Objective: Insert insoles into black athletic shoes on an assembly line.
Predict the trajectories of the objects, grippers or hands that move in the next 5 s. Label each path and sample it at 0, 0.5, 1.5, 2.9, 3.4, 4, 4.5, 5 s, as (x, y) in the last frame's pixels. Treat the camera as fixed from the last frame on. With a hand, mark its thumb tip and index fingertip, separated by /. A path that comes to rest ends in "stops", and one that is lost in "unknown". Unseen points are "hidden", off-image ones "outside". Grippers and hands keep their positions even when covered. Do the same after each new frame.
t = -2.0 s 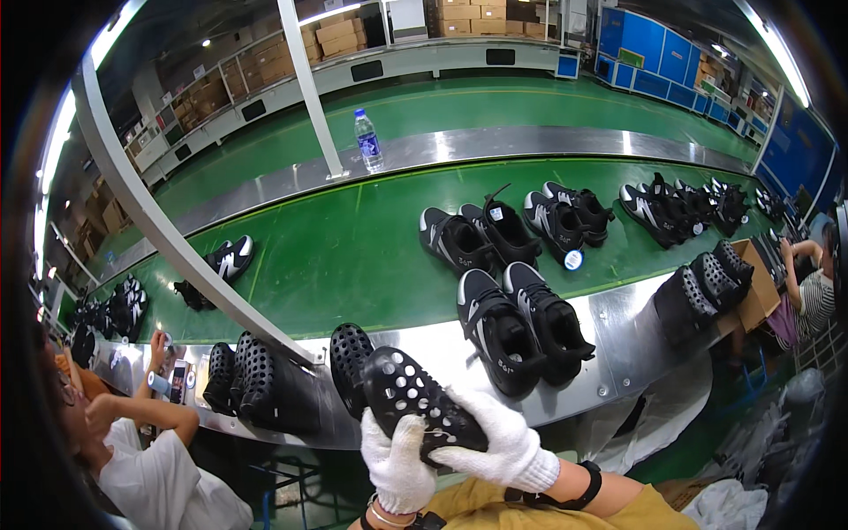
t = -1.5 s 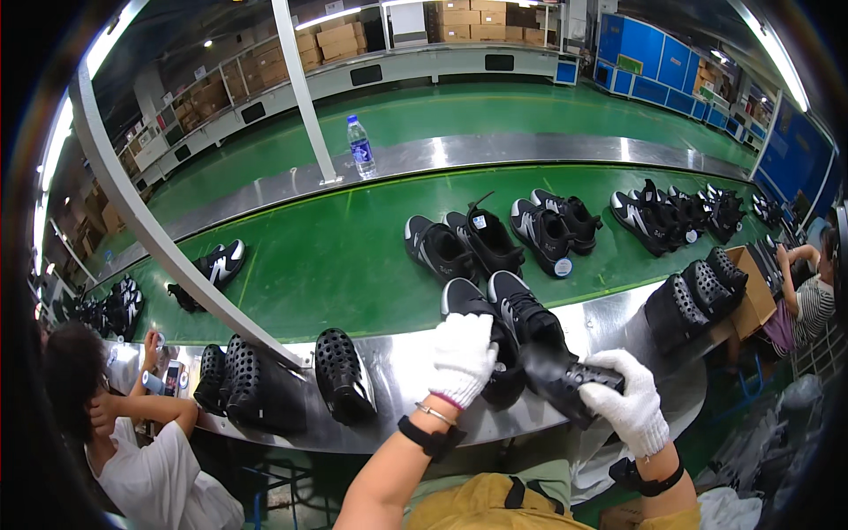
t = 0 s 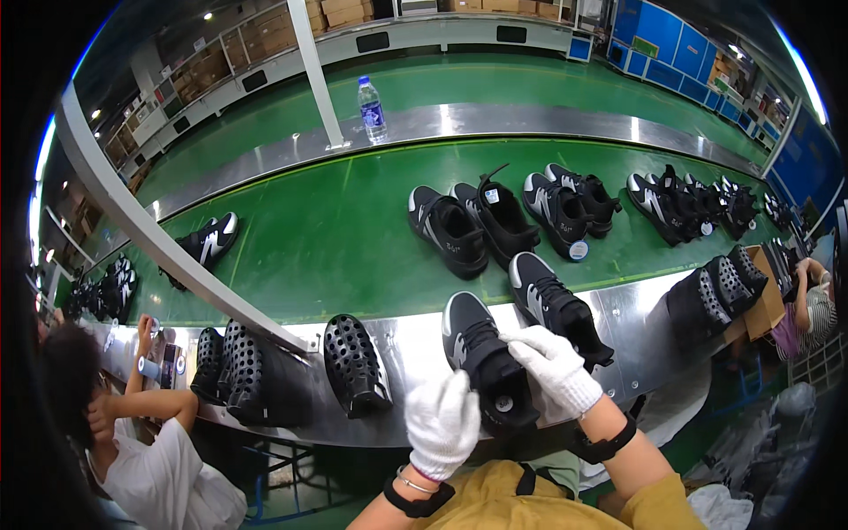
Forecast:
black and grey athletic shoe: (485, 360) (476, 363) (461, 332) (308, 262) stops
black and grey athletic shoe: (559, 309) (559, 309) (542, 322) (350, 223) (355, 246) stops
black and grey athletic shoe: (445, 232) (445, 232) (445, 232) (445, 232) (410, 225) (495, 337) stops
black and grey athletic shoe: (496, 219) (496, 219) (496, 219) (496, 219) (449, 210) (565, 322) stops
black perforated shoe insert: hidden hidden hidden hidden hidden (713, 293) (718, 293) (580, 386)
left hand: (469, 394)/(461, 371) (462, 412)/(458, 383) (486, 379)/(483, 347) (468, 418)/(456, 398) (457, 409)/(450, 391) (446, 372)/(441, 353) (500, 388)/(491, 365) (560, 392)/(526, 326)
right hand: (513, 350)/(505, 338) (500, 362)/(493, 346) (560, 386)/(565, 365) (356, 267)/(353, 246) (418, 266)/(424, 253) (680, 347)/(685, 328) (717, 328)/(717, 315) (584, 459)/(607, 407)

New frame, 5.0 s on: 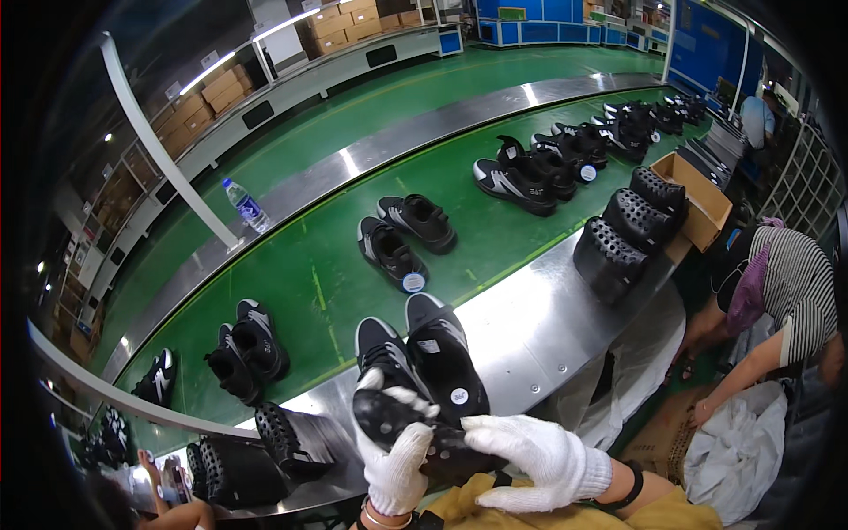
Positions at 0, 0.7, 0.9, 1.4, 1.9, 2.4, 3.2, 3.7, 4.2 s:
black and grey athletic shoe: (444, 355) (444, 355) (444, 355) (444, 355) (438, 350) (456, 356) (460, 372) stops
black perforated shoe insert: (417, 431) (469, 425) (472, 433) (492, 435) (487, 391) hidden hidden hidden hidden
left hand: (427, 431)/(383, 375) (446, 382)/(433, 354) (446, 391)/(430, 360) (479, 408)/(457, 371) (415, 332)/(396, 306) (444, 347)/(431, 327) (459, 385)/(440, 372) (461, 396)/(431, 372) (443, 400)/(454, 383)
right hand: (477, 488)/(468, 440) (462, 422)/(473, 388) (479, 411)/(489, 389) (518, 400)/(517, 362) (495, 417)/(515, 375) (455, 377)/(472, 328) (463, 386)/(458, 356) (524, 376)/(513, 369) (506, 374)/(496, 370)

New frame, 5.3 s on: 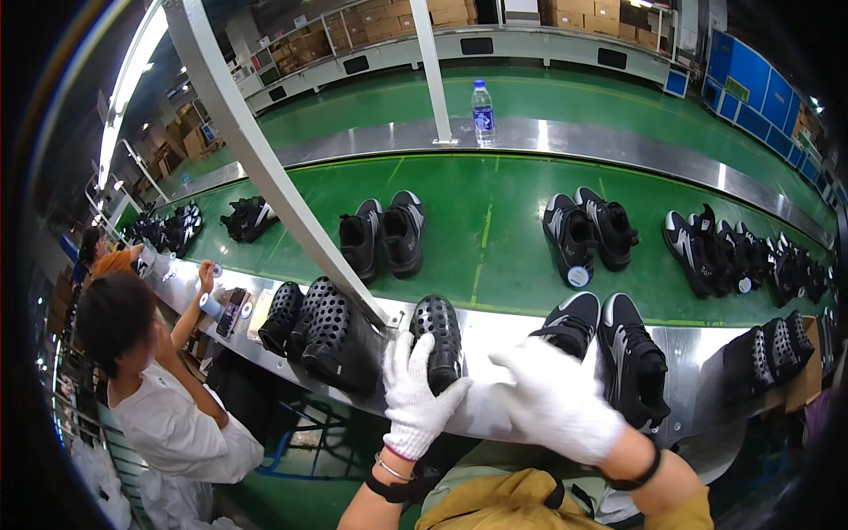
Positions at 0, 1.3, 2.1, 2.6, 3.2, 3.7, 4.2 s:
black and grey athletic shoe: (567, 338) (561, 357) (572, 376) (574, 366) (573, 373) (581, 366) (597, 363)
black and grey athletic shoe: (633, 360) (633, 360) (633, 360) (633, 360) (633, 360) (633, 360) (662, 358)
black perforated shoe insert: (436, 334) (622, 433) hidden hidden hidden hidden hidden
left hand: (463, 384)/(429, 337) (546, 374)/(545, 337) (581, 381)/(585, 365) (578, 398)/(588, 371) (539, 402)/(546, 378) (566, 396)/(561, 358) (588, 381)/(582, 364)
right hand: (511, 388)/(508, 358) (628, 456)/(639, 421) (569, 408)/(605, 369) (605, 375)/(602, 359) (600, 380)/(597, 363) (591, 385)/(599, 374) (639, 442)/(664, 390)

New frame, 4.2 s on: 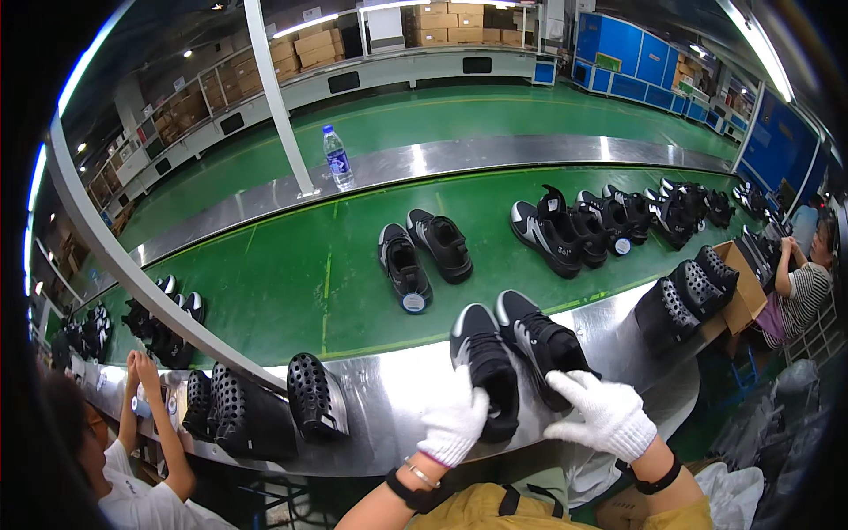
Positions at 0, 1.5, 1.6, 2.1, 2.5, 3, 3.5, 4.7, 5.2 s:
black and grey athletic shoe: (485, 371) (373, 266) stops
black and grey athletic shoe: (545, 347) (405, 249) stops
black and grey athletic shoe: (545, 238) (528, 228) (521, 241) (470, 366) (481, 355) (484, 352) (475, 348) stops
black and grey athletic shoe: (576, 229) (563, 214) (563, 235) (563, 346) (563, 346) (563, 346) (563, 346) (535, 345) (531, 378)
black perforated shoe insert: hidden (673, 306) (673, 306) (673, 306) (669, 303) (713, 283) (522, 401) hidden hidden
left hand: (480, 391)/(469, 377) (459, 420)/(458, 406) (461, 414)/(458, 405) (447, 399)/(434, 376) (518, 405)/(527, 389) (523, 411)/(521, 383) (516, 375)/(494, 347) (541, 352)/(541, 341) (515, 397)/(523, 381)
right hand: (552, 432)/(559, 376) (539, 247)/(546, 232) (519, 254)/(524, 255) (599, 377)/(598, 360) (682, 332)/(670, 319) (712, 321)/(711, 314) (533, 436)/(546, 386) (548, 375)/(559, 352) (556, 382)/(554, 374)

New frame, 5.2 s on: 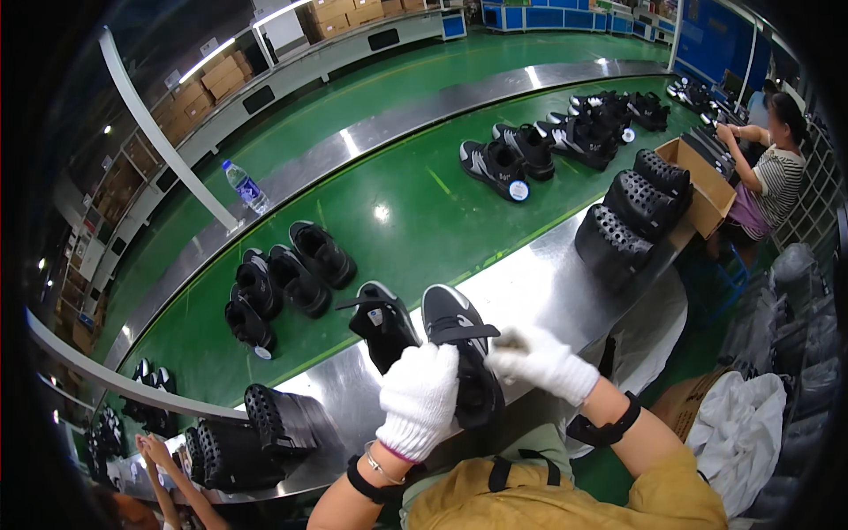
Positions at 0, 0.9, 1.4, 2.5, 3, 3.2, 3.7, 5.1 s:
black and grey athletic shoe: (386, 327) (386, 327) (386, 327) (386, 327) (386, 327) (394, 357) (400, 384) (383, 370)
black and grey athletic shoe: (462, 352) (461, 331) (466, 321) stops
black perforated shoe insert: (272, 415) (272, 415) (274, 416) (268, 442) (528, 329) (494, 380) (453, 395) (483, 352)
left hand: (450, 377)/(451, 359) (465, 376)/(462, 359) (313, 444)/(251, 439) (254, 453)/(249, 431) (379, 396)/(370, 377) (393, 340)/(362, 315) (393, 375)/(394, 360) (399, 369)/(387, 352)
right hand: (491, 351)/(492, 341) (496, 362)/(490, 330) (318, 455)/(307, 430) (323, 485)/(299, 434) (536, 371)/(538, 323) (515, 399)/(513, 361) (459, 401)/(466, 373) (505, 364)/(512, 348)

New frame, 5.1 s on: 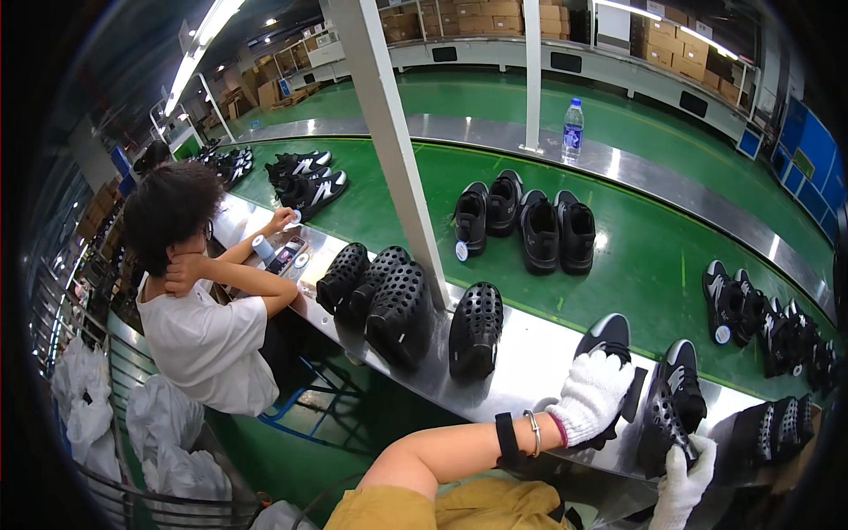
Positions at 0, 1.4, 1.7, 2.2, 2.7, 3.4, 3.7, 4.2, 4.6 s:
black and grey athletic shoe: (603, 379) (594, 390) (582, 390) (588, 390) (589, 389) (588, 391) (642, 364) (609, 248) (609, 248)
black and grey athletic shoe: (673, 400) (673, 400) (673, 400) (673, 400) (673, 400) (682, 399) (685, 375) (643, 248) (643, 248)
black athletic shoe with round tag: (719, 301) (719, 301) (719, 301) (719, 301) (719, 301) (719, 301) (719, 301) (719, 301) (697, 295)
black and grey athletic shoe: (746, 306) (746, 306) (746, 306) (746, 306) (746, 306) (746, 306) (746, 306) (746, 306) (731, 292)
left hand: (620, 391)/(623, 371) (609, 395)/(606, 389) (604, 400)/(600, 393) (592, 416)/(604, 381) (558, 417)/(559, 383) (552, 427)/(547, 386) (616, 398)/(608, 365) (538, 423)/(541, 400) (534, 430)/(537, 416)
right hand: (676, 451)/(686, 445) (604, 421)/(631, 395) (593, 419)/(623, 393) (618, 398)/(623, 385) (613, 391)/(609, 381) (658, 459)/(683, 425) (615, 429)/(628, 407) (679, 283)/(681, 284) (713, 311)/(714, 303)

